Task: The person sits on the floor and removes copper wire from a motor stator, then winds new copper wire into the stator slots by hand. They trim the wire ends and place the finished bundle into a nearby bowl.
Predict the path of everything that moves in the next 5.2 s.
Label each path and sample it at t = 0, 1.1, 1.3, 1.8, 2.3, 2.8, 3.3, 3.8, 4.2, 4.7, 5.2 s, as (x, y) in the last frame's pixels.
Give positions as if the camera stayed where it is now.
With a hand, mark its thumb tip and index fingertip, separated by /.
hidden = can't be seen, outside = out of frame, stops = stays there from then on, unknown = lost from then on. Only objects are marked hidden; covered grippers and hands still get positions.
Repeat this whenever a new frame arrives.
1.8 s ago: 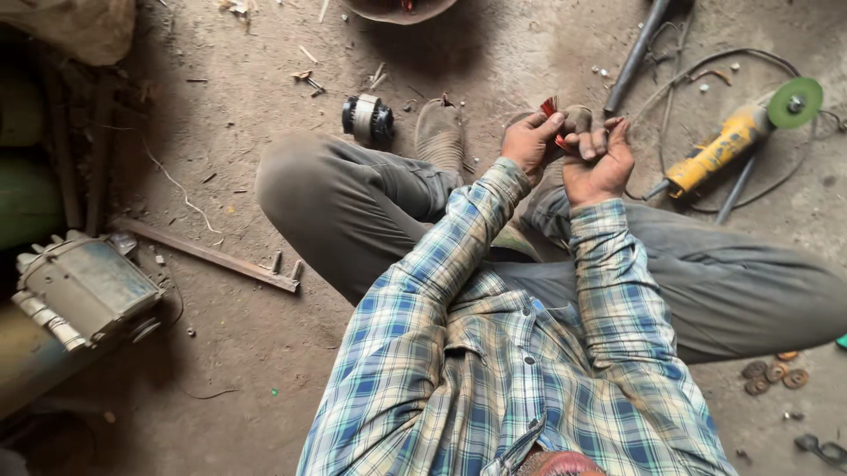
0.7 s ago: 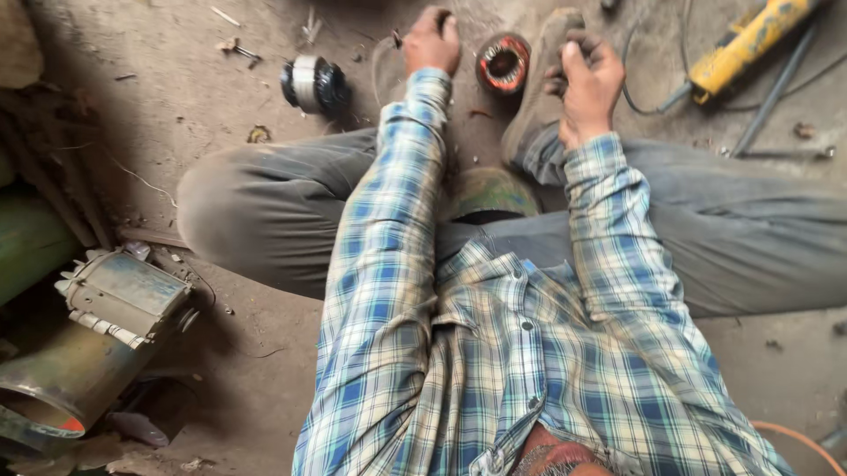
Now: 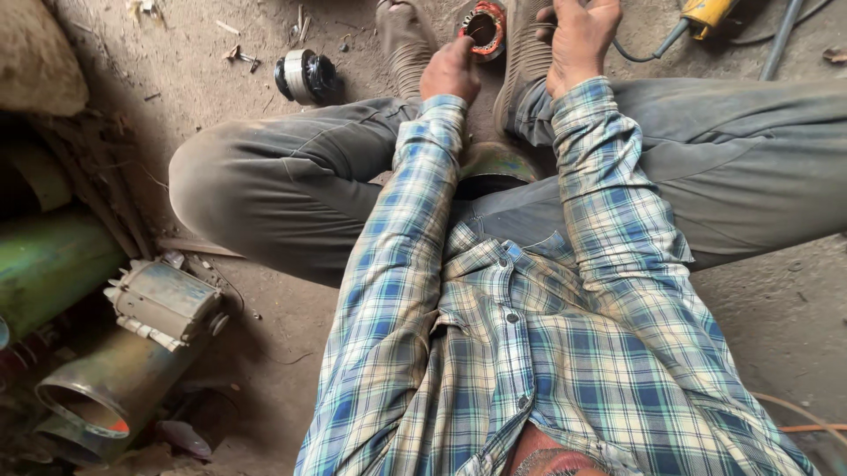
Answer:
round motor stator with copper windings: (483, 29) (480, 22) (481, 25) (490, 25) (485, 54) stops
pronged copper wire bundle: hidden hidden hidden hidden (475, 12) (497, 34) (508, 28) (496, 22) (496, 27) (503, 39) (501, 28)
crumpled insulation paper scrap: hidden hidden hidden hidden (458, 9) (478, 48) (572, 30) (665, 9) (656, 5) stops
left hand: (471, 49)/(468, 39) (495, 55)/(486, 47) (501, 52)/(484, 46) (499, 56)/(489, 52) (481, 40)/(473, 35) (498, 83)/(499, 60) (499, 60)/(493, 30) (484, 58)/(480, 21) (485, 54)/(485, 21) (486, 52)/(491, 20) (507, 59)/(492, 25)
right hand: outside (531, 11)/(535, 1) (518, 44)/(536, 1) (512, 50)/outside (518, 38)/outside (494, 63)/(510, 60) (563, 27)/(558, 30) (571, 21)/outside (516, 58)/(518, 52) (521, 46)/(517, 48) (524, 58)/(519, 43)

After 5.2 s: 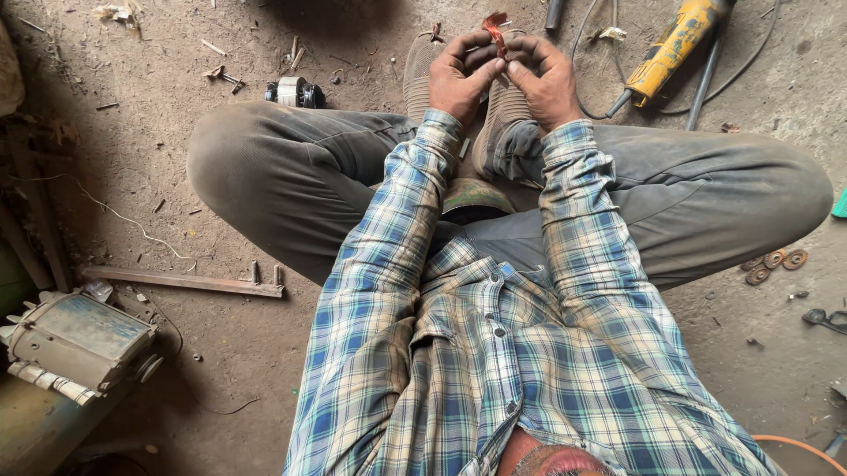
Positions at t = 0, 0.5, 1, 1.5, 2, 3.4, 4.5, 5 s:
pronged copper wire bundle: (496, 36) (508, 39) (511, 40) (513, 42) (523, 49) (518, 55) (524, 61) (522, 93)
left hand: (499, 63)/(488, 36) (507, 65)/(492, 53) (511, 65)/(501, 54) (510, 68)/(500, 59) (515, 70)/(505, 56) (503, 68)/(491, 37) (511, 70)/(509, 37) (513, 93)/(516, 60)
right hand: (514, 60)/(510, 48) (516, 55)/(512, 53) (518, 56)/(513, 56) (517, 56)/(513, 56) (526, 62)/(519, 61) (517, 63)/(528, 66) (537, 60)/(533, 53) (531, 94)/(534, 82)

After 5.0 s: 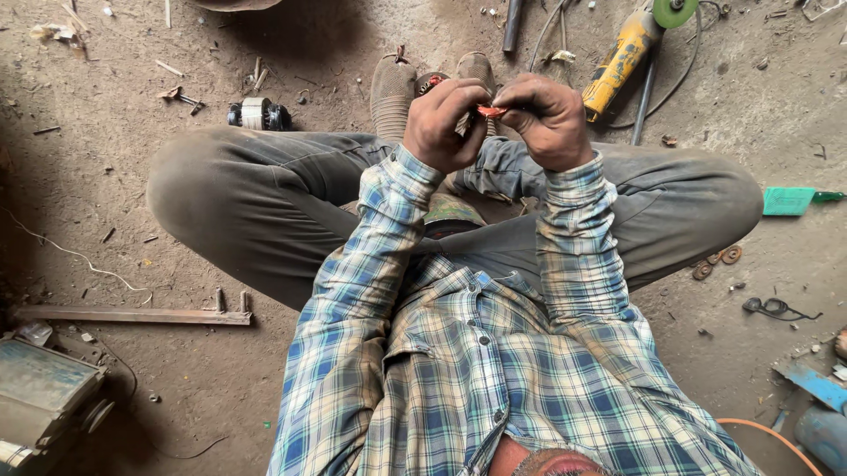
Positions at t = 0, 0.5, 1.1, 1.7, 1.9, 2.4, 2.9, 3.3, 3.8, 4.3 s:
pronged copper wire bundle: (490, 111) (481, 98) (476, 112) (479, 117) (480, 117) (487, 130) (496, 124) (495, 125) (508, 131) (486, 130)
left hand: (482, 111)/(483, 81) (472, 116)/(488, 121) (483, 134)/(487, 131) (486, 141)/(479, 125) (486, 144)/(480, 128) (472, 135)/(479, 125) (482, 143)/(486, 128) (482, 141)/(485, 123) (487, 150)/(491, 137) (460, 128)/(476, 123)
right hand: (499, 112)/(501, 101) (489, 129)/(492, 120) (491, 138)/(491, 129) (491, 144)/(492, 135) (489, 146)/(492, 134) (507, 134)/(509, 126) (497, 145)/(500, 137) (496, 137)/(502, 130) (506, 121)/(510, 118) (610, 82)/(616, 74)

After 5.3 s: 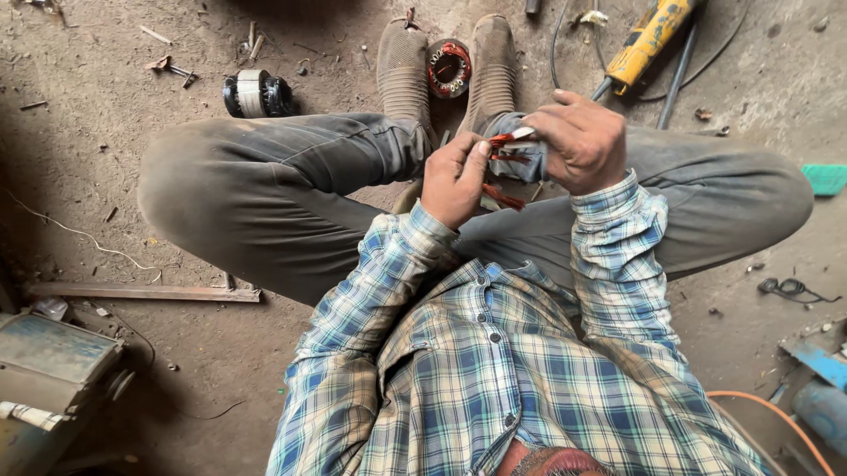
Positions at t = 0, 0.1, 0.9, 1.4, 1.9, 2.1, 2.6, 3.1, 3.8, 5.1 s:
pronged copper wire bundle: (500, 159) (478, 153) (487, 173) (482, 193) (473, 197) (453, 175) (461, 176) (459, 175) (435, 159) (422, 151)
left hand: (478, 141)/(483, 149) (452, 138)/(464, 147) (468, 163)/(472, 164) (473, 184)/(475, 186) (452, 182)/(464, 192) (428, 161)/(443, 172) (437, 167)/(452, 175) (437, 164)/(449, 171) (409, 149)/(419, 152) (388, 145)/(408, 153)
right hand: (553, 115)/(537, 111) (598, 83)/(584, 74) (494, 173)/(494, 157) (492, 190)/(494, 177) (502, 172)/(497, 167) (513, 145)/(518, 132) (489, 159)/(495, 151) (485, 158)/(491, 153) (503, 159)/(514, 158) (536, 117)/(533, 120)

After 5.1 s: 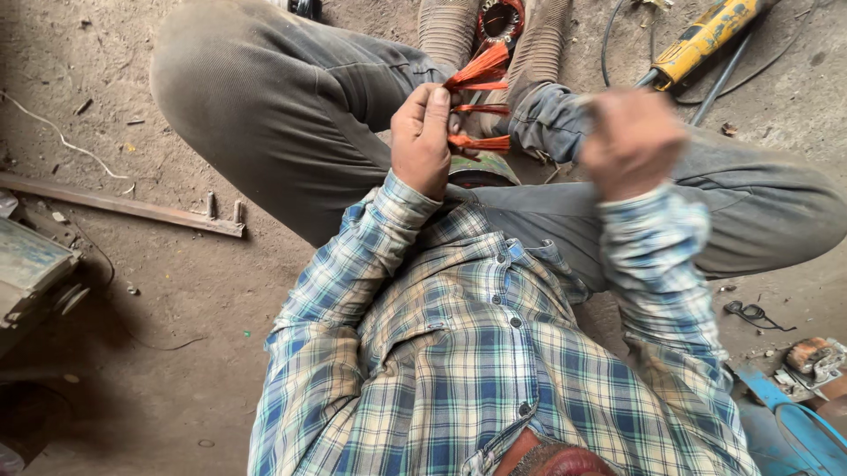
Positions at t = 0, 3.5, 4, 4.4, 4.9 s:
round motor stator with copper windings: (499, 20) (499, 20) (499, 20) (499, 20) (459, 27)
left hand: (441, 88)/(458, 103) outside outside outside (456, 41)/(423, 33)

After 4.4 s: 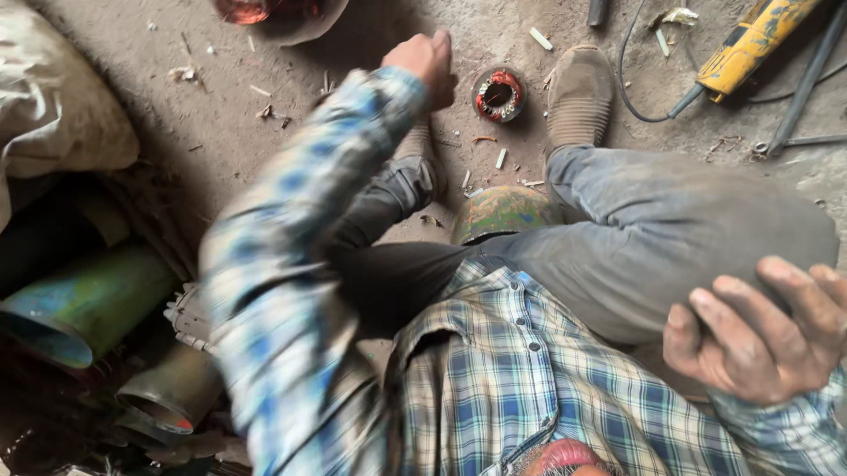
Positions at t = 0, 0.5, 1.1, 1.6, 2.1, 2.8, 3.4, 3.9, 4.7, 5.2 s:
round motor stator with copper windings: (499, 95) (476, 70) (487, 65) (539, 48) (471, 162) (487, 176) (494, 194) (564, 85) (507, 113) (497, 65)
copper wire bundle with white sleeves: hidden hidden hidden hidden hidden hidden (422, 201) (336, 213) (343, 126) (403, 109)
left hand: (452, 80)/(434, 53) (472, 99)/(445, 99) (471, 91)/(455, 89) (480, 126)/(457, 115) (409, 244)/(403, 212) (421, 204)/(389, 181) (415, 213)/(397, 200) (341, 233)/(318, 209) (343, 155)/(325, 98) (406, 139)/(386, 100)
right hand: (677, 308)/(700, 300) (710, 341)/(729, 328) (715, 345)/(740, 336) (614, 300)/(591, 112) (500, 227)/(427, 177) (455, 242)/(423, 160) (462, 234)/(432, 150) (523, 101)/(523, 46) (492, 155)/(482, 89) (472, 73)/(474, 65)

